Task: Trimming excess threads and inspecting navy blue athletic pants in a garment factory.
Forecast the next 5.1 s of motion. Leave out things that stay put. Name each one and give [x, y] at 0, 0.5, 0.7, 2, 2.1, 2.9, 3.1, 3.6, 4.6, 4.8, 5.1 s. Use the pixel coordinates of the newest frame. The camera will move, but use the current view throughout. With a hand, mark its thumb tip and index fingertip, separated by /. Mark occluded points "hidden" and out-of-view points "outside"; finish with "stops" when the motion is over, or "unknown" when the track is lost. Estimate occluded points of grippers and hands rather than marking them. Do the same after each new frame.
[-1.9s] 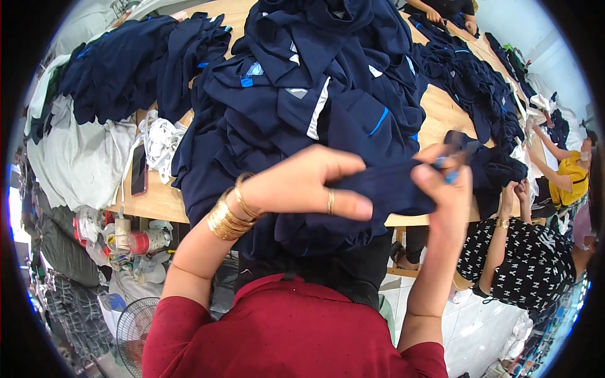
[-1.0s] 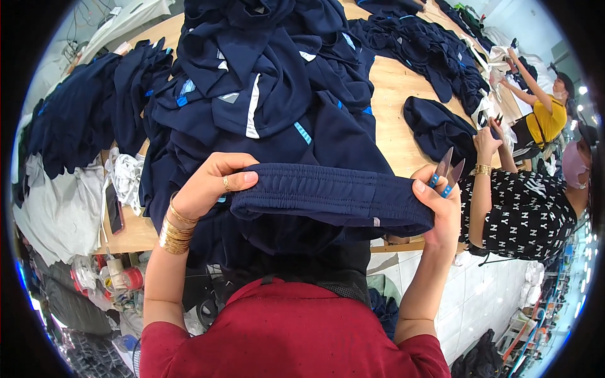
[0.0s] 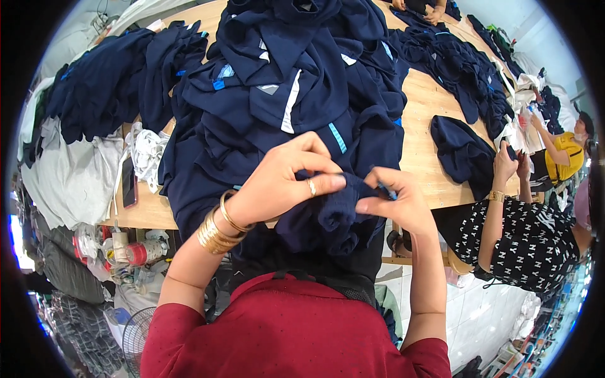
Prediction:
navy athletic pants with blue stripes: [317, 222] [355, 213] [358, 213] [315, 220] [329, 220] [321, 225] [325, 225] [339, 228] [343, 233] [353, 237] [348, 236]
blue-handled thread snips: [386, 193] [432, 143] [439, 143] [377, 193] [423, 176] [465, 205] [437, 210] [439, 175] [450, 195] [432, 185] [435, 191]
left hand: [337, 184]/[331, 177] [357, 202]/[359, 187] [353, 199]/[345, 190] [337, 203]/[344, 197] [319, 214]/[325, 204] [247, 182]/[244, 183] [280, 185]/[279, 184] [310, 251]/[309, 241] [294, 217]/[312, 210] [356, 228]/[362, 214] [378, 206]/[362, 216]
right hand: [356, 205]/[370, 198] [401, 141]/[406, 149] [402, 132]/[413, 146] [366, 210]/[357, 189] [394, 191]/[403, 172] [439, 212]/[446, 212] [417, 221]/[422, 221] [407, 188]/[420, 184] [424, 201]/[430, 202] [407, 192]/[411, 192] [412, 195]/[414, 198]

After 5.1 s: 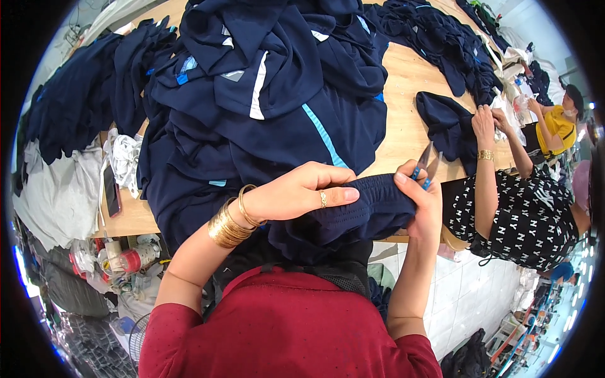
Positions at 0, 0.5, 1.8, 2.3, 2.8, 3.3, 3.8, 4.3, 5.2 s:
navy athletic pants with blue stripes: [331, 227] [330, 222] [327, 236] [348, 228] [369, 100] [273, 46] [240, 85] [249, 127] [258, 113]
blue-handled thread snips: [424, 172] [379, 224] [388, 224] [424, 222] [510, 89] [367, 89] [363, 152] [290, 254] [369, 138]
left hand: [360, 193]/[344, 204] [360, 184]/[343, 197] [322, 207]/[326, 209] [327, 213]/[333, 198] outside [136, 117]/[156, 83] [157, 157]/[161, 118] [139, 181]/[137, 159] [334, 119]/[353, 91]
right hand: [398, 178]/[402, 181] [361, 202]/[371, 191] [367, 252]/[370, 225] [408, 216]/[419, 208] [504, 103]/[512, 78] [371, 101]/[374, 86] [363, 153]/[359, 132] [287, 255]/[278, 236] [360, 136]/[366, 127]

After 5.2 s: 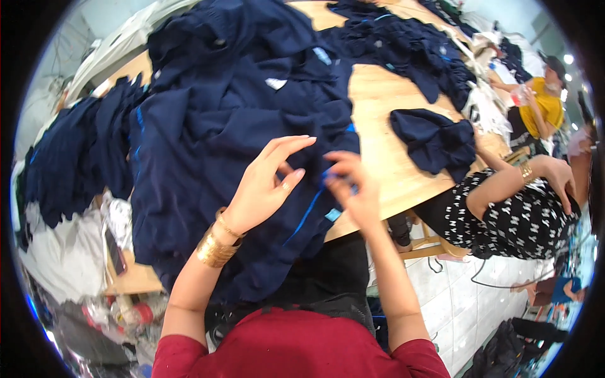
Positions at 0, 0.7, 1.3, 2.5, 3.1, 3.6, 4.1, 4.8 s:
navy athletic pants with blue stripes: [227, 180] [234, 170] [220, 181] [216, 205] [220, 199] stops
blue-handled thread snips: [338, 180] [300, 221] [291, 254] [339, 263] [351, 274] [338, 263] [324, 257] [322, 256]
left hand: [297, 173]/[310, 142] [242, 227]/[241, 219] [256, 262]/[244, 251] [276, 265]/[306, 275] [264, 239]/[286, 237] [292, 255]/[286, 235] [297, 258]/[291, 241] [296, 257]/[292, 243]
right hand: [329, 180]/[334, 170] [282, 236]/[289, 222] [280, 254]/[288, 243] [321, 250]/[305, 239] [334, 255]/[332, 251] [313, 273]/[324, 244] [312, 263]/[325, 250] [310, 258]/[325, 252]

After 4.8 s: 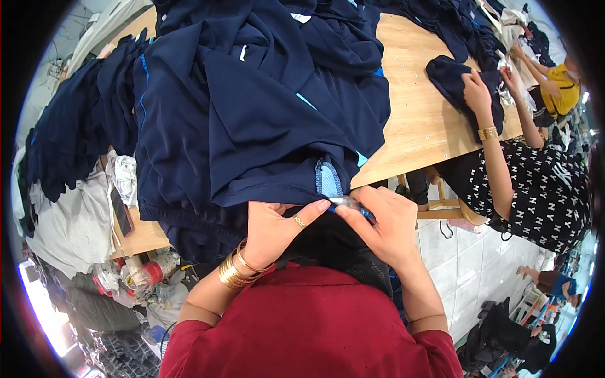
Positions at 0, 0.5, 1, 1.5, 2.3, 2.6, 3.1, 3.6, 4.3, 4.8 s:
navy athletic pants with blue stripes: [241, 137] [243, 125] [282, 106] [261, 128] [220, 135] [221, 136] [209, 142] [195, 154] [208, 149] [211, 147]
blue-handled thread snips: [354, 206] [326, 158] [305, 136] [352, 139] [375, 84] [375, 88] [368, 100] [348, 92] [344, 164] [346, 160]
left hand: [325, 205]/[320, 188] [290, 199]/[285, 178] [273, 161]/[276, 157] [261, 144]/[267, 133] [219, 160]/[229, 164] [217, 163]/[226, 169] [278, 147]/[267, 122] [290, 147]/[293, 162] [314, 150]/[320, 143] [317, 144]/[317, 158]
right hand: [340, 207]/[356, 201] [315, 173]/[327, 142] [302, 151]/[312, 141] [331, 143]/[338, 122] [352, 93]/[344, 96] [352, 97]/[344, 99] [341, 111]/[343, 111] [333, 107]/[343, 92] [331, 174]/[347, 162] [331, 168]/[349, 157]

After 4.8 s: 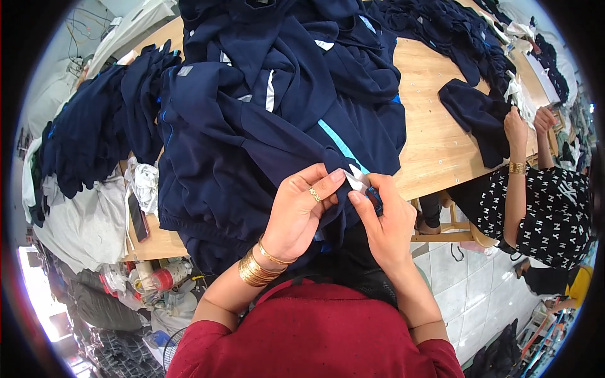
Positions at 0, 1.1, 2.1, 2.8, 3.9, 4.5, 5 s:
navy athletic pants with blue stripes: [241, 168] [240, 171] [239, 188] [231, 177] [269, 217] [265, 204] [276, 156]
blue-handled thread snips: [363, 185] [371, 196] [370, 201] [406, 162] [386, 178] [371, 209] [287, 224]
left hand: [338, 170]/[338, 183] [329, 166]/[330, 167] [190, 199]/[189, 189] [332, 146]/[327, 149] [266, 155]/[253, 160] [238, 193]/[236, 182] [241, 175]/[262, 185]
right hand: [350, 193]/[366, 183] [359, 203]/[373, 192] [352, 202]/[359, 190] [374, 164]/[375, 144] [354, 195]/[357, 183] [346, 203]/[341, 196] [297, 227]/[299, 219]

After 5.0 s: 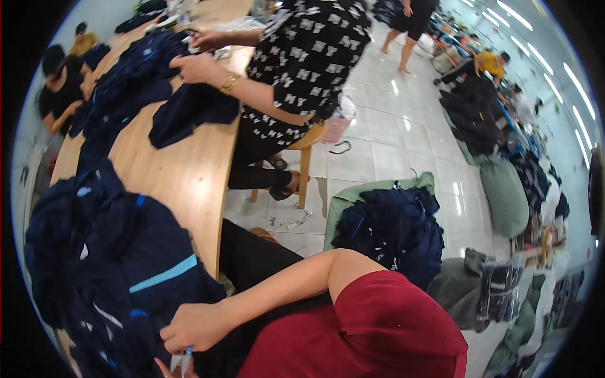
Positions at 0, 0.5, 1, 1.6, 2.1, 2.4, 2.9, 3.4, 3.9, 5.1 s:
navy athletic pants with blue stripes: [142, 340] [137, 339] [161, 363] [167, 377] [166, 377] outside [167, 377] [166, 377] hidden [166, 374]
blue-handled thread snips: [182, 359] [163, 338] [170, 324] [179, 323] [179, 325] [177, 328] stops
left hand: [156, 362]/[168, 351] [150, 361]/[157, 352] [167, 353]/[168, 342] [171, 354]/[170, 344] stops
right hand: [188, 353]/[181, 350] [173, 346]/[166, 333] [160, 333]/[160, 328] [182, 329]/[173, 315] [185, 339]/[180, 322] [184, 342]/[176, 322] [183, 343]/[177, 324] stops

